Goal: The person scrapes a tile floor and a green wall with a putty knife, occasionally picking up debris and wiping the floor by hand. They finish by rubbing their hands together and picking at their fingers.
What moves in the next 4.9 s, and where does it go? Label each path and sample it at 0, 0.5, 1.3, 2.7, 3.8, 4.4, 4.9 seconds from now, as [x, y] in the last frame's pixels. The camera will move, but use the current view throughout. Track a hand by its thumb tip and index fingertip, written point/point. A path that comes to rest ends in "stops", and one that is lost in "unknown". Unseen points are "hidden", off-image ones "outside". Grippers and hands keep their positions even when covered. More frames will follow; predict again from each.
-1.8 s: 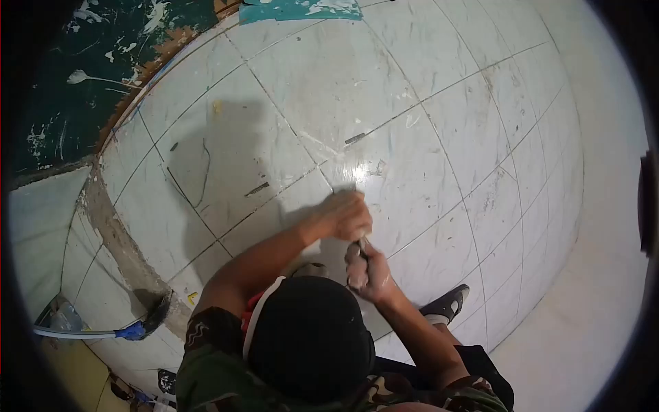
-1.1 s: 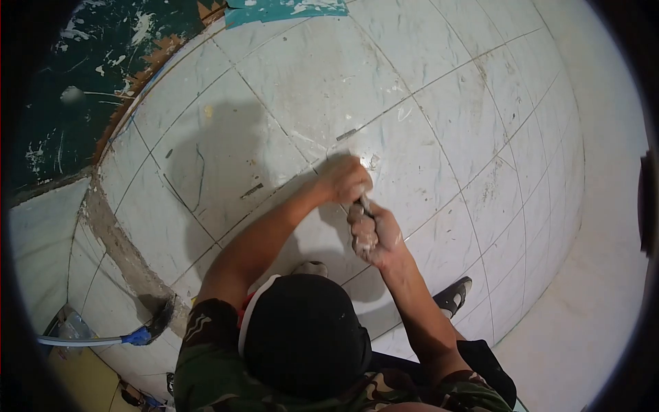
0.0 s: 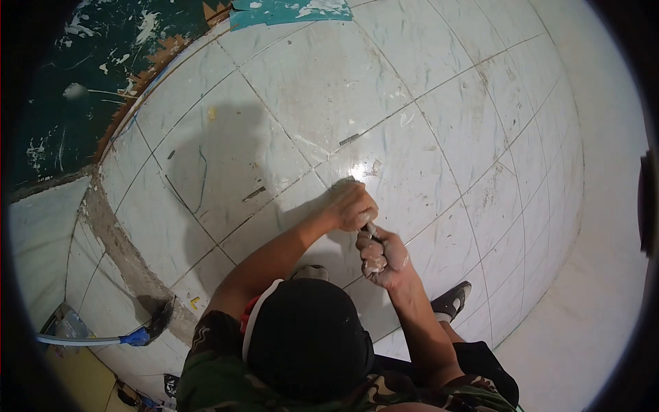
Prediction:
putty knife with black handle: [367, 221] [367, 225] [364, 217] [341, 245] [325, 214] [327, 241] [320, 244]
left hand: [365, 217]/[361, 216] [367, 219]/[362, 220] [366, 206]/[358, 209] [345, 236]/[334, 236] [329, 206]/[319, 207] [330, 227]/[319, 229] [322, 230]/[311, 232]
right hand: [370, 222]/[374, 236] [370, 224]/[375, 238] [368, 220]/[374, 233] [345, 246]/[350, 262] [329, 215]/[331, 231] [330, 240]/[335, 258] [321, 237]/[327, 257]

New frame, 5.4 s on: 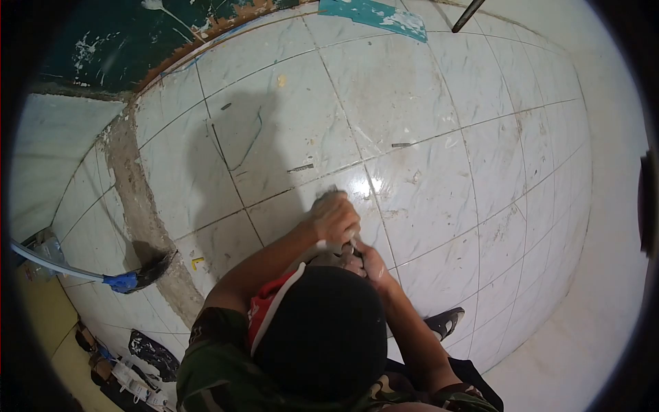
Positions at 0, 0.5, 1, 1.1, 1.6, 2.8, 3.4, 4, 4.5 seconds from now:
putty knife with black handle: [347, 238] [337, 210] [337, 213] [336, 233] [323, 239] [334, 193] [360, 173] [449, 89] hidden
dark rusty metal strip: [301, 168] [301, 167] [298, 153] stops
left hand: [351, 228]/[342, 227] [341, 201]/[331, 199] [345, 204]/[337, 204] [338, 214]/[340, 213] [326, 221]/[323, 221] [347, 215]/[346, 211] [357, 232]/[363, 226] [259, 206]/[263, 200] [238, 362]/[228, 346]
right hand: [351, 233]/[353, 250] [345, 212]/[345, 231] [339, 211]/[340, 225] [338, 230]/[338, 246] [325, 235]/[322, 253] [347, 221]/[345, 228] [375, 196]/[386, 194] [472, 104]/[464, 134] unknown

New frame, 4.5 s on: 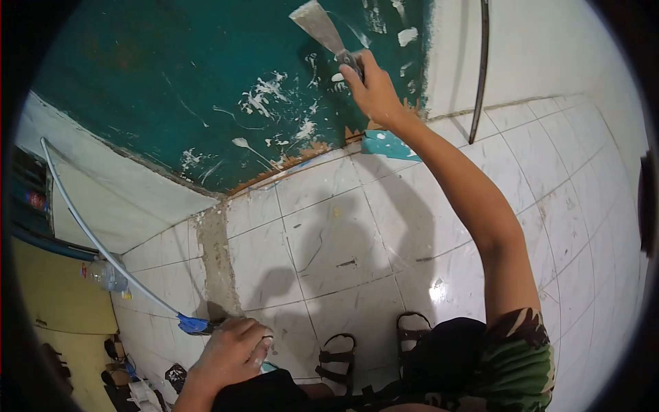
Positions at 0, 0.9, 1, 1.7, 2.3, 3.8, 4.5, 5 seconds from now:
putty knife with black handle: [333, 43] [369, 54] [379, 34] [348, 44] [439, 267] [420, 293] [427, 290] [426, 283]
left hand: [270, 352]/[269, 344] [251, 360]/[246, 355] [250, 358]/[245, 353] [252, 355]/[247, 349] [339, 362]/[335, 354] [430, 289]/[422, 289] [438, 286]/[429, 286] [435, 284]/[428, 285]
right hand: [343, 69]/[354, 66] [376, 77]/[379, 76] [378, 60]/[382, 50] [354, 82]/[350, 48] [455, 284]/[448, 271] [421, 296]/[419, 302] [430, 294]/[426, 303] [429, 290]/[427, 297]

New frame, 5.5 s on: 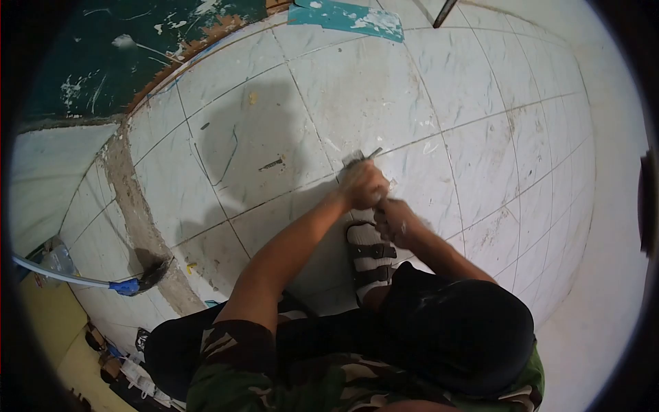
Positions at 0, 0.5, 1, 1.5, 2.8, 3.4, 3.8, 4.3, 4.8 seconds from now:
putty knife with black handle: [373, 193] [369, 198] [358, 176] [365, 191] [349, 165] [373, 204] [378, 202] [384, 206] [427, 168]
left hand: [384, 190]/[375, 189] [379, 192]/[370, 194] [370, 174]/[359, 174] [373, 181]/[366, 183] [357, 163]/[354, 164] [384, 195]/[373, 193] [388, 195]/[377, 192] [393, 200]/[386, 199] [370, 181]/[367, 172]
right hand: [376, 203]/[375, 211] [372, 202]/[377, 211] [361, 178]/[366, 189] [364, 187]/[368, 200] [353, 167]/[354, 178] [378, 204]/[381, 215] [382, 196]/[384, 208] [388, 210]/[390, 222] [432, 188]/[436, 195]

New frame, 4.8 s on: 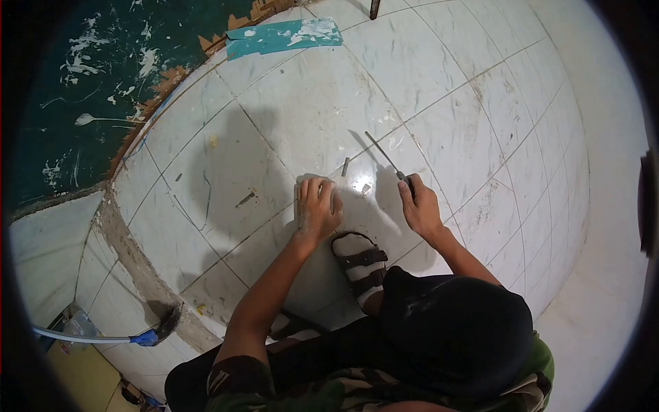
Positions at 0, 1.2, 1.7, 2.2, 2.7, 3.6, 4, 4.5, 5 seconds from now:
putty knife with black handle: [392, 166] [409, 167] [410, 166] [407, 165] [369, 181] [355, 127] hidden [189, 0] outside
small gray metal strip: [345, 167] [336, 152] [337, 152] [328, 149] [313, 152] stops
left hand: [338, 194]/[333, 186] [330, 159]/[330, 155] [330, 161]/[330, 158] [325, 159]/[323, 158] [314, 162]/[309, 162] [307, 161]/[302, 161] stops
right hand: [402, 184]/[409, 190] [415, 187]/[423, 191] [416, 186]/[424, 190] [415, 186]/[424, 188] [382, 205]/[376, 188] [368, 160]/[370, 135] unknown

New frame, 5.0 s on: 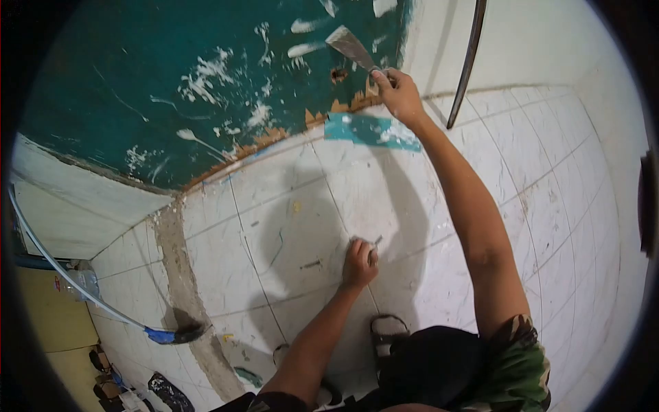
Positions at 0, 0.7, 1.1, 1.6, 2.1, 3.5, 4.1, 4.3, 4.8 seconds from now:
putty knife with black handle: [361, 58] [448, 221] [483, 251] [463, 288] [455, 251] [449, 231] [438, 195] [435, 220] [436, 213]
small gray metal strip: [377, 241] [336, 229] [307, 253] [271, 279] stops
left hand: [374, 250]/[370, 249] [334, 232]/[334, 231] [273, 288]/[273, 279] [349, 324]/[358, 311] stops
right hand: [375, 69]/[378, 78] [460, 238]/[464, 234] [492, 274]/[492, 257] [467, 312]/[467, 295] [463, 271]/[459, 260] [453, 247]/[450, 236] [442, 219]/[435, 200] [440, 237]/[437, 235] [443, 234]/[438, 221]

